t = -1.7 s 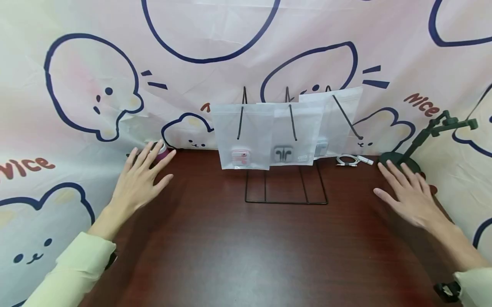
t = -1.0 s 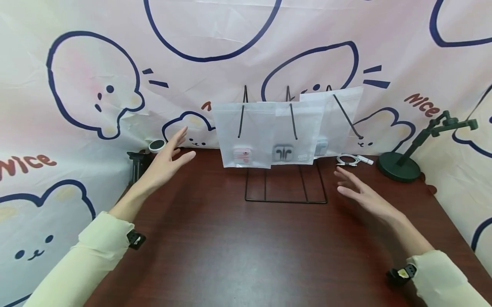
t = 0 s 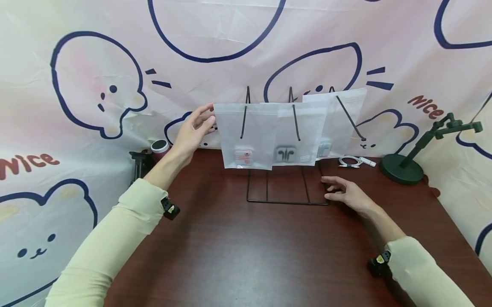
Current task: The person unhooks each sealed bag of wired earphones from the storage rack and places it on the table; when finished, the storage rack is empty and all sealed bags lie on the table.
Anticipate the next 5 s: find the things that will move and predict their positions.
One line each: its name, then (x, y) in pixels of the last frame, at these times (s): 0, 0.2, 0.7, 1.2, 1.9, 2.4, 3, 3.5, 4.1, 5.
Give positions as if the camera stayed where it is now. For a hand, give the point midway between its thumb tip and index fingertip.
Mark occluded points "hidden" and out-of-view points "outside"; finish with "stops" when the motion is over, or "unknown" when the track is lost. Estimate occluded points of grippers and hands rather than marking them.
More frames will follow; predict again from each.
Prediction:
white sealed bag with pink earphones: (246, 137) (249, 137) (251, 140) (240, 148) (236, 170) (214, 179) (215, 184) (220, 179) (227, 182) (230, 186)
left hand: (210, 111) (214, 108) (216, 115) (212, 116) (203, 134) (175, 145) (178, 152) (188, 146) (202, 149) (202, 155)

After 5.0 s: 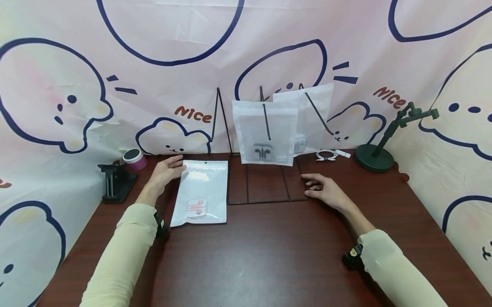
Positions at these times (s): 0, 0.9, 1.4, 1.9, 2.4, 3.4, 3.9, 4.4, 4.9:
white sealed bag with black earphones: (266, 134) (266, 134) (266, 134) (266, 135) (266, 136) (265, 159) (266, 172) (262, 188) (228, 192)
left hand: (178, 161) (197, 147) (221, 132) (231, 115) (236, 117) (238, 137) (237, 149) (230, 160) (195, 167)

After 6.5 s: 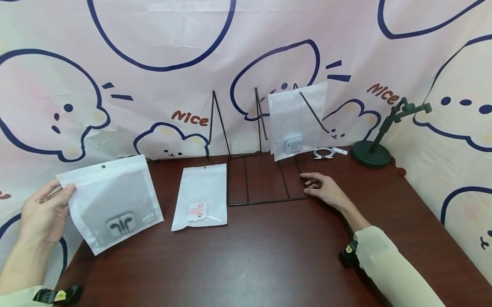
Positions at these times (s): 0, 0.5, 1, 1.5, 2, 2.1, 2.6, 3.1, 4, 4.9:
white sealed bag with black earphones: hidden hidden (138, 193) (152, 194) (159, 201) stops

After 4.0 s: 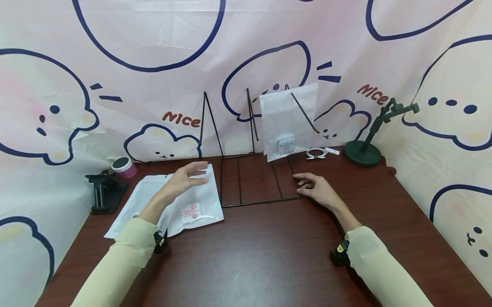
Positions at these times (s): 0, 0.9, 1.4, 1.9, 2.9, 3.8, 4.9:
white sealed bag with light blue earphones: (288, 123) (288, 123) (288, 123) (288, 123) (289, 122) (291, 125) (307, 158)
left hand: (202, 172) (217, 184) stops
right hand: (291, 183) (291, 183) (291, 178) (310, 130) (311, 98) (309, 105) (330, 126)

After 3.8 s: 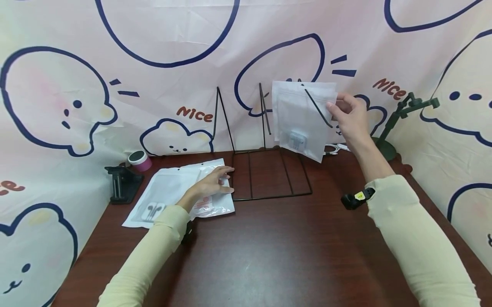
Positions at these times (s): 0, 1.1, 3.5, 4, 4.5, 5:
white sealed bag with light blue earphones: (303, 120) (318, 154) (349, 185) (341, 189) (339, 189) (336, 193)
right hand: (322, 101) (344, 121) (367, 152) (353, 160) stops

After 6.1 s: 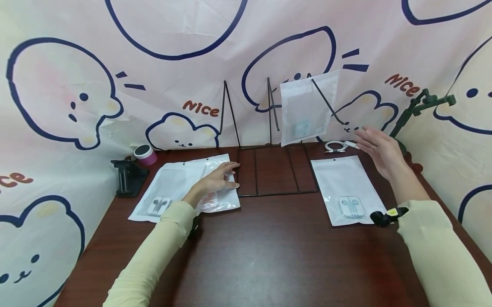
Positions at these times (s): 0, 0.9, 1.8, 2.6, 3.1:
white sealed bag with teal earphones: (307, 108) (307, 108) (315, 122) (331, 145) (340, 156)
right hand: (359, 128) (334, 90) (338, 94) (356, 111) (367, 121)

